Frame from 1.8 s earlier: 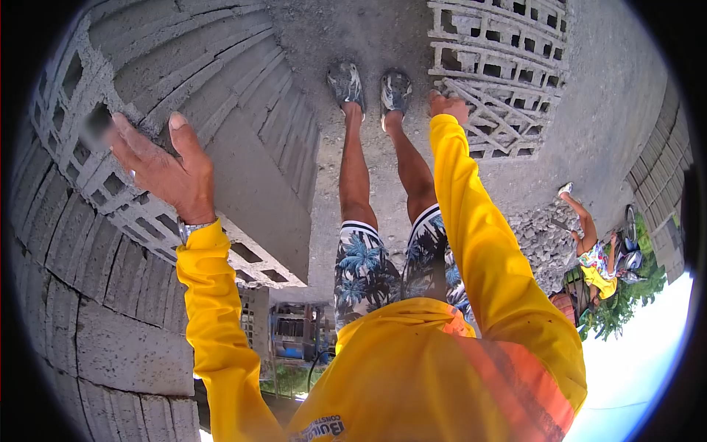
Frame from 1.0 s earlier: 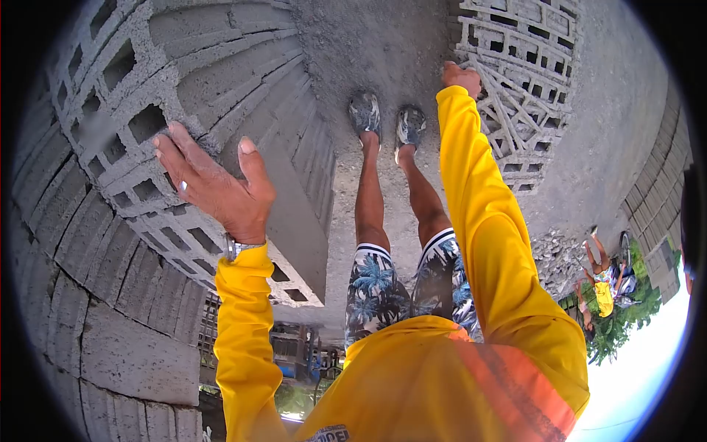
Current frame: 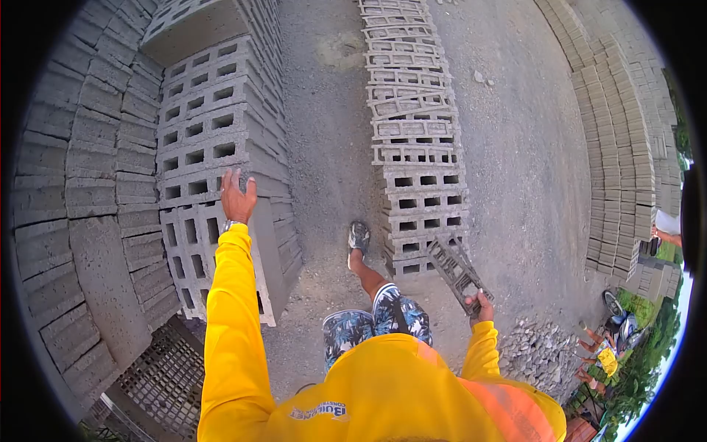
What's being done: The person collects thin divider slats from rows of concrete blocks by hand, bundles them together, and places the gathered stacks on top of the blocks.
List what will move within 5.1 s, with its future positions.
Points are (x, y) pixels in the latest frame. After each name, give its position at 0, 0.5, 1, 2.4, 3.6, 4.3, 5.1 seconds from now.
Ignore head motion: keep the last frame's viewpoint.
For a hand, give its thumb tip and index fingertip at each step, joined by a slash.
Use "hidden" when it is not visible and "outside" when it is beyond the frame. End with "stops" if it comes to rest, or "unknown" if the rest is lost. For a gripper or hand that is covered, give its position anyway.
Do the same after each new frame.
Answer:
bundle of gray divider slats: (457, 274) (476, 368) (506, 344) (559, 160) (544, 164) (545, 166) (550, 160)
bundle of gray divider slats: hidden hidden hidden hidden (417, 105) (425, 133) (426, 114)
left hand: (251, 181)/(236, 168) (313, 365)/(310, 364) (359, 385)/(361, 385) (571, 162)/(564, 156) (560, 166)/(562, 166) (561, 162)/(563, 158) (561, 156)/(564, 154)
right hand: (481, 291)/(476, 297) (465, 359)/(463, 364) (513, 342)/(509, 347) (571, 187)/(561, 165) (444, 101)/(434, 102) (452, 135)/(445, 134) (448, 105)/(439, 106)

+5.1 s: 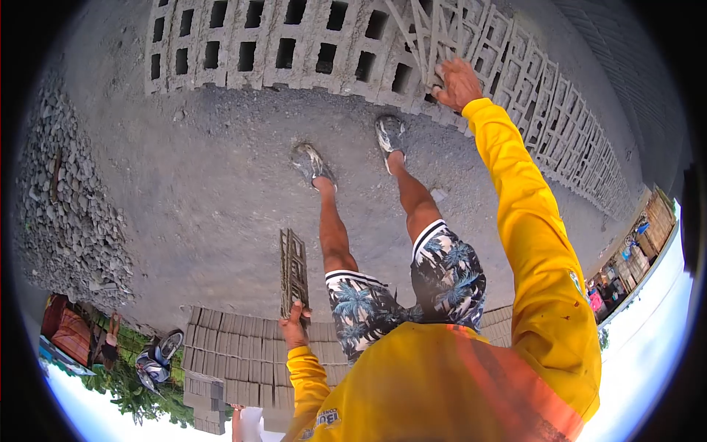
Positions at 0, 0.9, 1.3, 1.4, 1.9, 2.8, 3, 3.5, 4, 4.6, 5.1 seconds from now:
bundle of gray divider slats: (294, 274) (404, 248) (405, 272) (400, 274) (312, 332) (553, 286) (523, 315) (560, 311) (502, 336) (553, 313) (495, 325)
bundle of gray divider slats: (431, 35) (493, 41) (579, 234) (557, 262) (512, 345) (568, 311) (551, 322) (553, 293) (559, 316) (554, 303) hidden
left hand: (300, 300)/(304, 306) (401, 293)/(395, 296) (389, 292)/(386, 291) (380, 290)/(379, 291) (266, 345)/(267, 345) (549, 296)/(546, 294) (528, 328)/(525, 327) (567, 304)/(563, 299) (505, 350)/(500, 347) (553, 315)/(550, 309) (495, 341)/(492, 328)
right hand: (437, 86)/(440, 69) (508, 107)/(509, 87) (586, 254)/(575, 239) (565, 277)/(556, 265) (520, 363)/(519, 356) (563, 324)/(559, 322) (560, 328)/(554, 324) (540, 306)/(538, 303) (567, 319)/(564, 318) (534, 335)/(529, 322) (490, 326)/(495, 313)

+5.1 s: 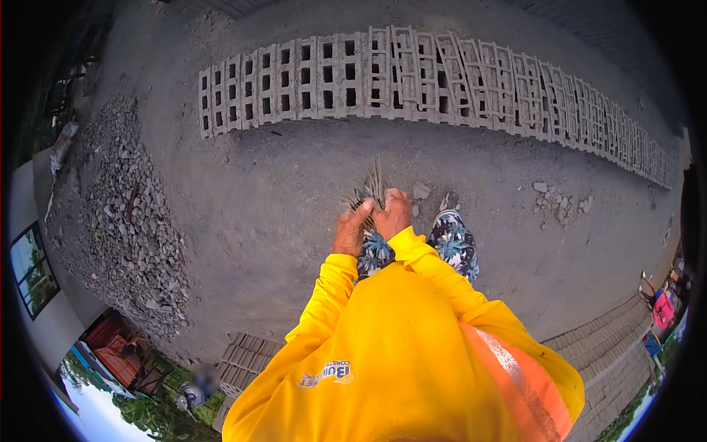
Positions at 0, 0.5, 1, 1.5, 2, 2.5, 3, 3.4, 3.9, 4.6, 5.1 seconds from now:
bundle of gray divider slats: (367, 196) (331, 161) (335, 126) (326, 105) (322, 89) (319, 96) stops
bundle of gray divider slats: hidden hidden hidden hidden hidden hidden (377, 76) (402, 77) (415, 82) (449, 87) (458, 96)
left hand: (364, 205)/(370, 203) (333, 162)/(334, 161) (329, 101)/(331, 103) (302, 84)/(308, 86) (322, 114)/(322, 116) (324, 128)/(331, 134) (357, 193)/(360, 198) (372, 193)/(375, 198) (432, 181)/(433, 185) (452, 194)/(454, 199) (479, 158)/(475, 153)
right hand: (372, 205)/(381, 197) (345, 177)/(339, 170) (335, 127)/(337, 128) (340, 103)/(342, 103) (321, 72)/(325, 71) (327, 80)/(325, 73) (378, 103)/(378, 97) (411, 101)/(410, 94) (425, 106)/(424, 99) (469, 107)/(464, 101) (472, 121)/(471, 113)

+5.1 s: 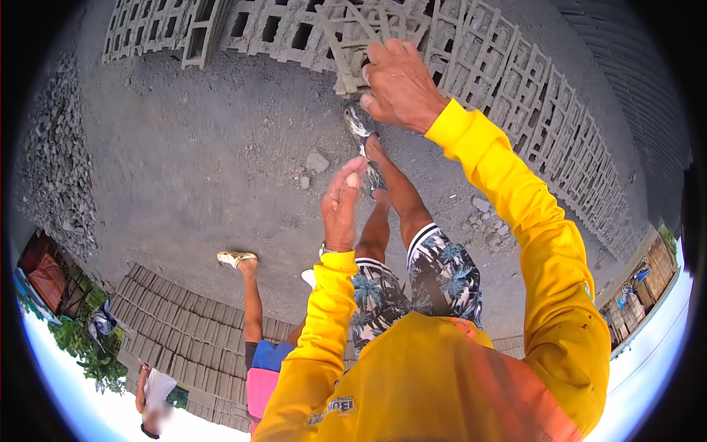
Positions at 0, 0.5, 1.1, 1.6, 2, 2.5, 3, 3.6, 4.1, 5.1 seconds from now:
bundle of gray divider slats: (362, 44) (350, 233) (424, 186) (454, 182) (421, 214) (423, 222) (441, 204) (431, 219) (435, 208) (437, 217)
gray ladder-shaped divider slat: hidden (460, 79) (475, 74) (512, 146) hidden hidden hidden hidden hidden hidden
bundle of gray divider slats: hidden hidden hidden hidden (457, 81) (475, 84) (486, 90) (503, 100) (504, 103) (511, 100)
left hand: (350, 177)/(359, 160) (310, 239)/(329, 229) (401, 206)/(406, 204) (415, 225)/(417, 214) (397, 255)/(398, 253) (408, 256)/(406, 255) (421, 242)/(419, 238) (414, 253)/(409, 252) (418, 242)/(415, 240) (417, 247)/(413, 244)
right hand: (371, 99)/(378, 83) (369, 243)/(370, 226) (443, 112)/(442, 102) (467, 205)/(461, 201) (445, 100)/(448, 88) (467, 112)/(471, 99) (479, 116)/(481, 106) (504, 127)/(504, 116) (507, 133)/(506, 123) (511, 139)/(511, 131)

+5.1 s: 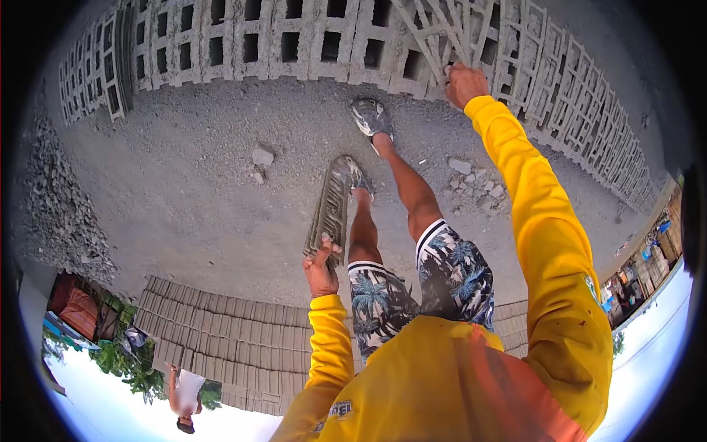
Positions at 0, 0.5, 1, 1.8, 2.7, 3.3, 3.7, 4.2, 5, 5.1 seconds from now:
bundle of gray divider slats: (330, 210) (333, 256) (284, 258) (462, 188) (458, 193) (282, 245) (428, 207) (340, 247) (175, 269) (169, 263)
bundle of gray divider slats: (437, 33) (571, 160) (496, 250) (509, 213) (482, 209) (568, 260) (475, 216) hidden hidden hidden
left hand: (326, 243)/(326, 240) (330, 288)/(330, 280) (252, 292)/(255, 290) (481, 214)/(472, 202) (477, 215)/(467, 208) (308, 233)/(301, 232) (452, 236)/(443, 228) (338, 280)/(341, 267) (144, 336)/(154, 317) (133, 327)/(146, 310)
right hand: (449, 84)/(450, 73) (598, 197)/(599, 180) (524, 262)/(518, 259) (493, 251)/(486, 241) (469, 246)/(466, 236) (563, 242)/(560, 245) (450, 261)/(454, 252) (345, 275)/(351, 262) (171, 263)/(173, 255) (159, 250)/(163, 244)

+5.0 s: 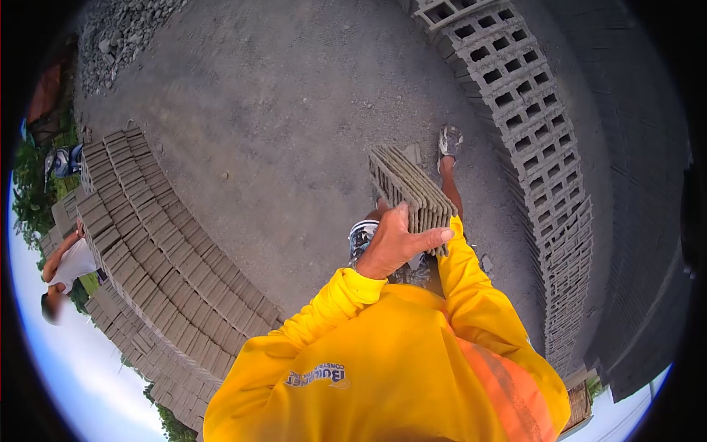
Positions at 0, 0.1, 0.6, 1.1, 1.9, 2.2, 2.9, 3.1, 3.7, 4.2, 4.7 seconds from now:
bundle of gray divider slats: (412, 193) (420, 185) (503, 88) (465, 6) outside outside outside outside outside hidden hidden
left hand: (448, 234)/(428, 221) (460, 214)/(439, 208) (549, 41)/(535, 45) outside (433, 19)/(421, 31) (392, 116)/(386, 127) (445, 149)/(432, 148) (493, 201)/(482, 196) (523, 307)/(525, 300) (519, 350)/(517, 346) (507, 389)/(505, 386)
right hand: (418, 186)/(411, 180) (423, 166)/(415, 162) (475, 77)/(469, 80) outside/(492, 2) outside (506, 93)/(509, 98) (487, 313)/(481, 313) (480, 322)/(475, 321) (484, 382)/(481, 378) (442, 382)/(439, 378) (449, 396)/(447, 394)

